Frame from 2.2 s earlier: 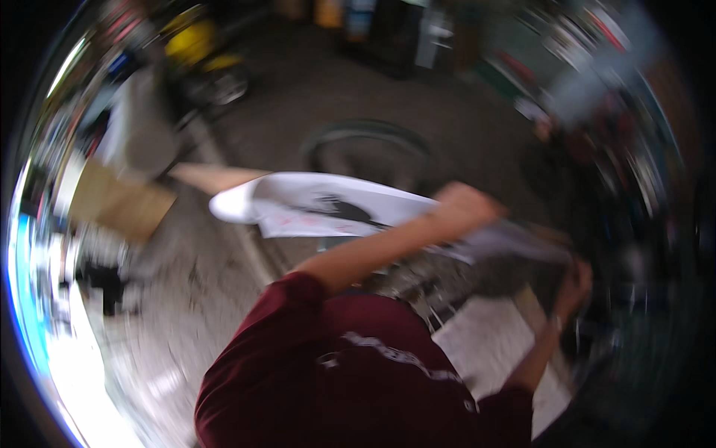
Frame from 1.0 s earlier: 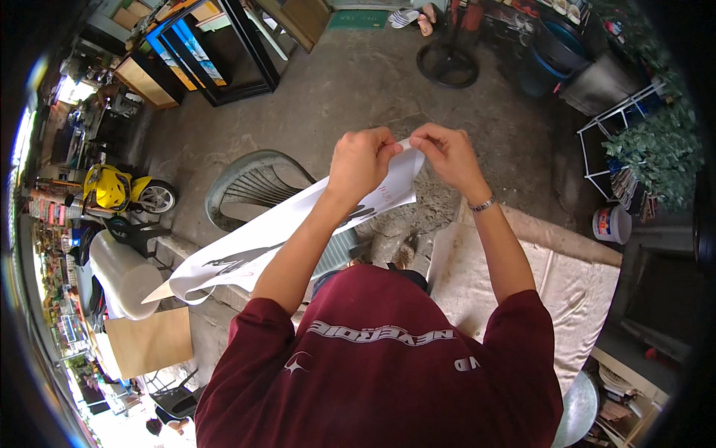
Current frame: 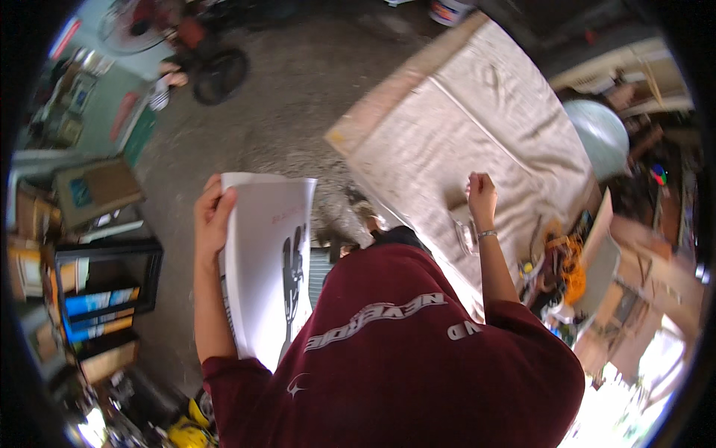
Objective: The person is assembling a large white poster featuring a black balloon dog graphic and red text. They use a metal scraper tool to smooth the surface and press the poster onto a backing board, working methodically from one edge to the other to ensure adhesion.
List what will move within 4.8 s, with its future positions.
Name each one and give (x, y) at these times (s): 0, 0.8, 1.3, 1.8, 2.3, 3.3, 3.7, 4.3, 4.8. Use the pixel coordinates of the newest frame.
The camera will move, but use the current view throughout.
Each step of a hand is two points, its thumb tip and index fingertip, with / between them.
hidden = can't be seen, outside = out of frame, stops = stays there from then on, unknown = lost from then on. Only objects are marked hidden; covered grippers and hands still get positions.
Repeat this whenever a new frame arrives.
white balloon dog poster with wooden backing board: (272, 263) (258, 278) (267, 282) (277, 284) (263, 288) (263, 380) (258, 359) (248, 329) (253, 362)
metal staple gun: (463, 231) (474, 234) (357, 196) (295, 208) (366, 166) hidden hidden hidden hidden
left hand: (235, 190)/(241, 194) (262, 188)/(264, 197) (285, 186)/(286, 195) (295, 186)/(308, 189) (271, 186)/(277, 193) (269, 406)/(246, 423) (249, 403)/(238, 402) (241, 374)/(223, 376) (280, 434)/(279, 436)
right hand: (463, 176)/(465, 179) (477, 232)/(488, 240) (383, 212)/(403, 201) (339, 215)/(363, 196) (385, 152)/(406, 166) (238, 320)/(230, 315) (203, 243)/(196, 230) (200, 257)/(183, 254) (203, 279)/(193, 274)

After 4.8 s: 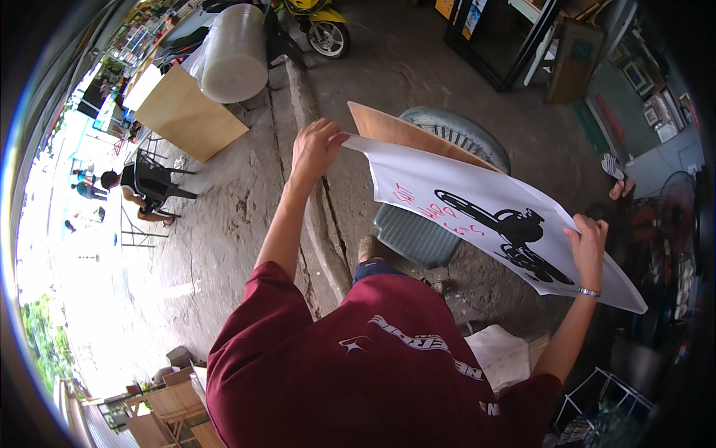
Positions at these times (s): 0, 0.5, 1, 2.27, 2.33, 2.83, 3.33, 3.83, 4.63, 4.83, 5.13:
white balloon dog poster with wooden backing board: (487, 213) (430, 168) (416, 166) (471, 200) (467, 198) (452, 188) (410, 154) (371, 137) (372, 131) (383, 140) (412, 154)
metal staple gun: hidden hidden hidden (479, 407) (471, 405) (455, 414) (388, 270) (286, 143) (302, 185) (327, 268) (383, 356)
left hand: (342, 137)/(339, 133) (335, 125)/(335, 120) (307, 123)/(306, 121) (301, 115)/(297, 113) (299, 117)/(294, 114) (307, 120)/(302, 117) (312, 123)/(306, 120) (316, 142)/(306, 146) (317, 145)/(308, 143) (316, 141)/(309, 141) (309, 127)/(310, 123)
right hand: (568, 228)/(578, 226) (548, 211)/(556, 207) (529, 193)/(537, 185) (478, 403)/(461, 404) (473, 402)/(456, 404) (472, 404)/(464, 403) (383, 273)/(379, 284) (276, 160)/(286, 174) (310, 195)/(302, 210) (343, 286)/(331, 276) (387, 362)/(376, 359)

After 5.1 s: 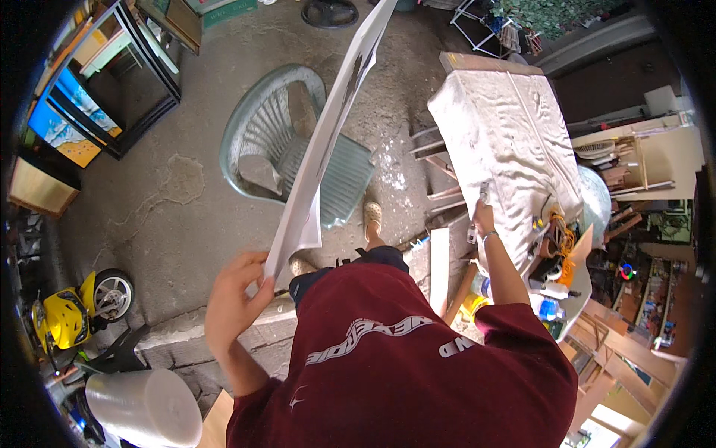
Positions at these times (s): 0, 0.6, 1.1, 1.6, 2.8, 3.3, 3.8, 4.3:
white balloon dog poster with wooden backing board: (327, 134) (391, 92) (383, 100) (355, 110) (422, 34) (343, 31) (295, 199) (348, 139)
metal staple gun: (481, 204) (517, 180) stops
left hand: (272, 279)/(265, 278) (344, 112)/(329, 84) (361, 90)/(342, 92) (350, 85)/(333, 86) (389, 9)/(371, 11) unknown
right hand: (485, 201)/(481, 213) (572, 82)/(565, 70) (494, 87)/(467, 43) (326, 177)/(314, 136) (437, 90)/(431, 96) (401, 27)/(394, 23) (383, 45)/(385, 27) (302, 190)/(300, 188)

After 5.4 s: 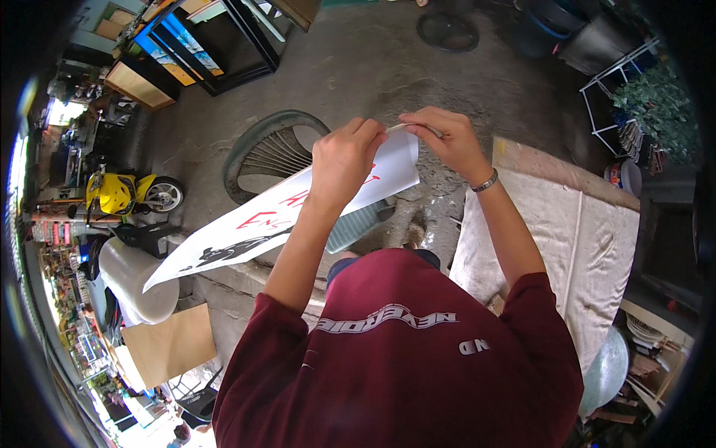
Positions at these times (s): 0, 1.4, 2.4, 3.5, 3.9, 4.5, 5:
white balloon dog poster with wooden backing board: (285, 213) (365, 198) (353, 208) (349, 215) (328, 193) (293, 197) (295, 199)
metal staple gun: (493, 311) (493, 311) (484, 333) (453, 239) (519, 277) (520, 284) (520, 284)
left hand: (383, 137)/(378, 133) (415, 171)/(411, 181) (434, 196)/(418, 203) (441, 197)/(417, 198) (420, 155)/(404, 165) (248, 197)/(251, 188) (202, 228)/(191, 221)
right hand: (413, 128)/(408, 119) (477, 301)/(495, 312) (486, 328)/(479, 335) (442, 243)/(459, 266) (504, 269)/(521, 279) (301, 192)/(297, 182) (293, 174)/(297, 170)

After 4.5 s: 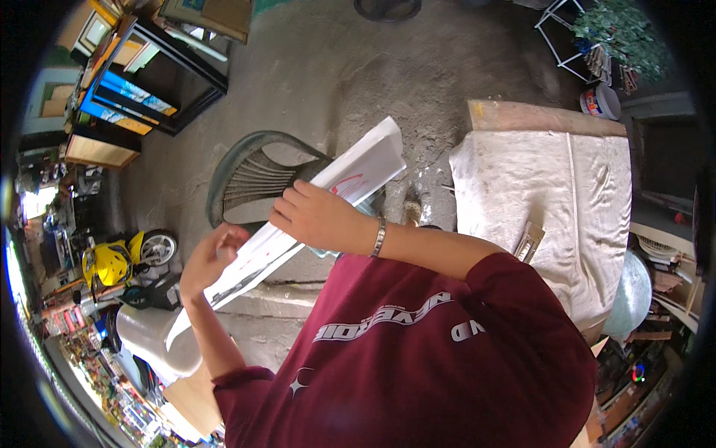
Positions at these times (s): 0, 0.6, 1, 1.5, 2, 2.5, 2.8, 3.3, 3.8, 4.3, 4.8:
white balloon dog poster with wooden backing board: (285, 230) (287, 225) (328, 207) (315, 230) (294, 252) (294, 247) (279, 255) (286, 229) (318, 149) (320, 153) (306, 173)
metal staple gun: (528, 242) (528, 242) (528, 242) (529, 235) (463, 190) (445, 184) (518, 180) (533, 213) (532, 212) (534, 217) (537, 227)
left hand: (241, 245)/(241, 232) (206, 279)/(193, 276) (310, 206)/(286, 200) (376, 160)/(368, 146) (402, 194)/(401, 183) (404, 194)/(401, 183) (351, 233)/(343, 210) (242, 255)/(231, 261) (293, 108)/(272, 103) (269, 168)/(250, 160) (243, 285)/(235, 290)
right hand: (293, 223)/(285, 215) (278, 208)/(281, 201) (504, 224)/(531, 223) (514, 245)/(528, 235) (453, 240)/(461, 205) (451, 223)/(456, 203) (511, 197)/(522, 193) (495, 153)/(508, 143) (519, 215)/(536, 217) (524, 221)/(536, 218) (539, 226)/(544, 237)

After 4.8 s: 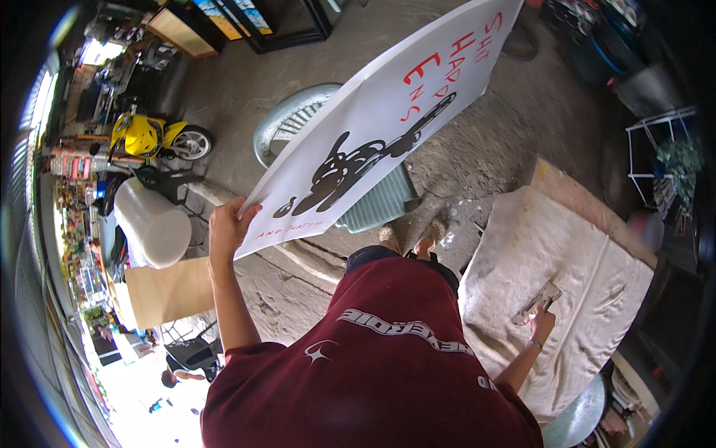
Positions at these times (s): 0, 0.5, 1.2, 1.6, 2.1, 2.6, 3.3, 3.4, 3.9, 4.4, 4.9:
white balloon dog poster with wooden backing board: (369, 140) (314, 165) (251, 235) (255, 242) (252, 240) (255, 241) (244, 242) (244, 240) (244, 242) (244, 236) (279, 192)
metal staple gun: (538, 304) (531, 304) (209, 261) (215, 307) (234, 317) (230, 315) (225, 309) (225, 307) (208, 266) (210, 259) (393, 283)
left hand: (258, 207)/(248, 209) (231, 261)/(226, 259) (242, 286)/(244, 280) (245, 287)/(247, 287) (248, 279)/(247, 284) (254, 289)/(258, 296) (246, 285)/(254, 294) (246, 284)/(251, 291) (236, 281)/(238, 280) (234, 278)/(230, 274) (250, 270)/(248, 263)
right hand: (540, 305)/(538, 316) (541, 288)/(537, 292) (269, 253)/(274, 250) (269, 294)/(279, 295) (257, 327)/(276, 328) (251, 325)/(268, 332) (246, 316)/(263, 326) (249, 314)/(266, 324) (240, 256)/(265, 252) (236, 250)/(262, 251) (406, 276)/(411, 277)

